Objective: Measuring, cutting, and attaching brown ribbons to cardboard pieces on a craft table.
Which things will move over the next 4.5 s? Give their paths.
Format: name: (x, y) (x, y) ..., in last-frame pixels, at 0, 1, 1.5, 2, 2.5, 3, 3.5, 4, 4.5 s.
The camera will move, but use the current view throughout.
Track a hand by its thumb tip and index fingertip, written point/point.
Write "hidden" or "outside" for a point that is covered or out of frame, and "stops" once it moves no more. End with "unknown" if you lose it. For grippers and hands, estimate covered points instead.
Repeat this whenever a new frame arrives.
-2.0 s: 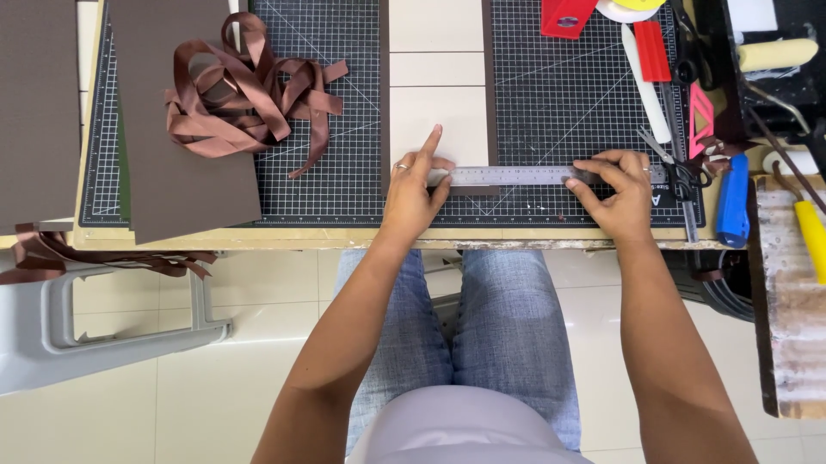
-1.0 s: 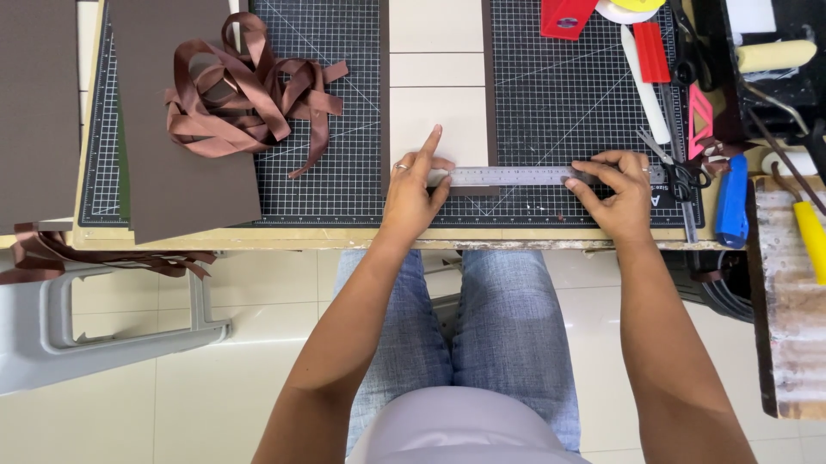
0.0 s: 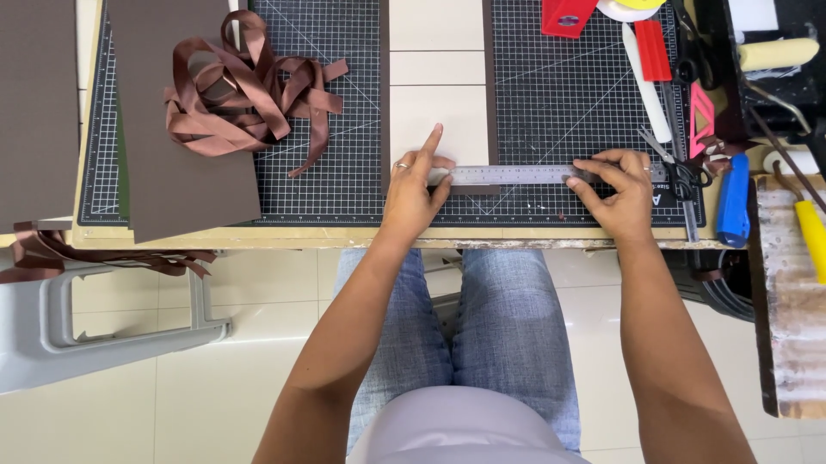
brown satin ribbon strip: hidden hidden hidden outside (393, 280) (420, 286) (425, 285) (439, 303) (445, 301)
left hand: (446, 181)/(438, 128) (417, 161)/(409, 119) (192, 10)/outside outside (409, 220)/(418, 209) (425, 220)/(427, 205) (421, 203)/(431, 192) (470, 252)/(477, 251) (478, 256)/(488, 252)
right hand: (571, 179)/(576, 160) (575, 174)/(586, 152) (595, 157)/(603, 143) (498, 182)/(504, 155) (425, 254)/(425, 221) (420, 236)/(417, 246) (446, 231)/(445, 219) (546, 222)/(553, 194) (679, 179)/(695, 169)

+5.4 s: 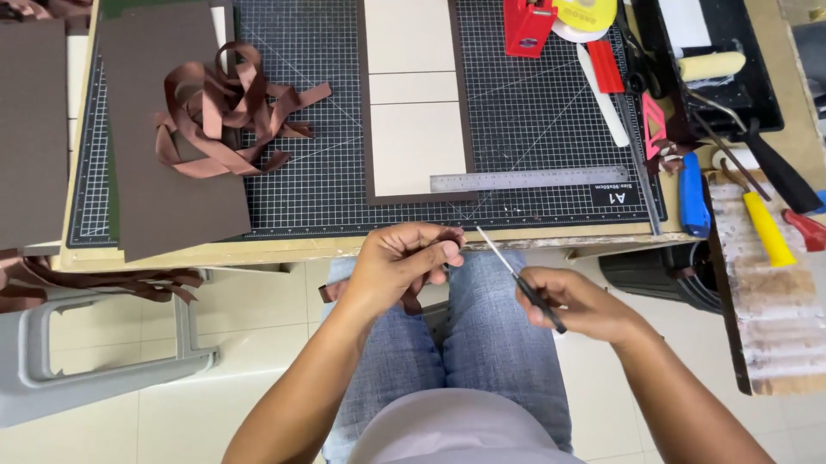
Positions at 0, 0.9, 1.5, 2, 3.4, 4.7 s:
brown satin ribbon strip: (410, 300) (408, 310) (411, 313) (412, 314) (412, 317) (409, 323)
black-handled scissors: (520, 280) (497, 282) (498, 285) (495, 291) (490, 290) (486, 292)
left hand: (454, 245)/(459, 233) (459, 262)/(463, 248) (458, 261)/(461, 253) (461, 269)/(465, 259) (460, 276)/(464, 267) (465, 286)/(467, 275)
right hand: (521, 313)/(522, 310) (495, 312)/(507, 317) (495, 314)/(518, 319) (498, 318)/(507, 328) (488, 319)/(510, 328) (485, 318)/(503, 330)

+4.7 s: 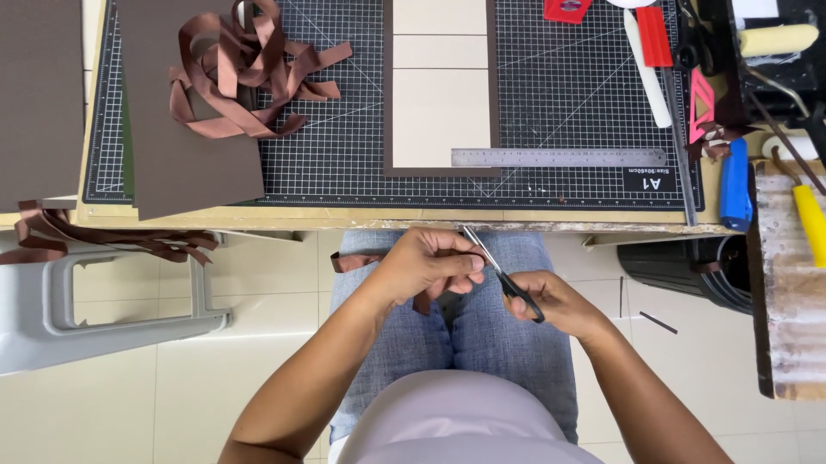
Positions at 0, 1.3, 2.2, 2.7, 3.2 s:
brown satin ribbon strip: (421, 302) (421, 301) (445, 284) (488, 230) (511, 202)
black-handled scissors: (505, 276) (700, 146) (706, 164) stops
left hand: (482, 268)/(484, 256) (475, 276)/(485, 219) (488, 263)/(493, 208) (493, 242)/(486, 182) (518, 220)/(513, 125)
right hand: (500, 302)/(517, 315) (687, 155)/(696, 144) (591, 230)/(580, 214) (552, 256)/(561, 242) (473, 262)/(456, 208)

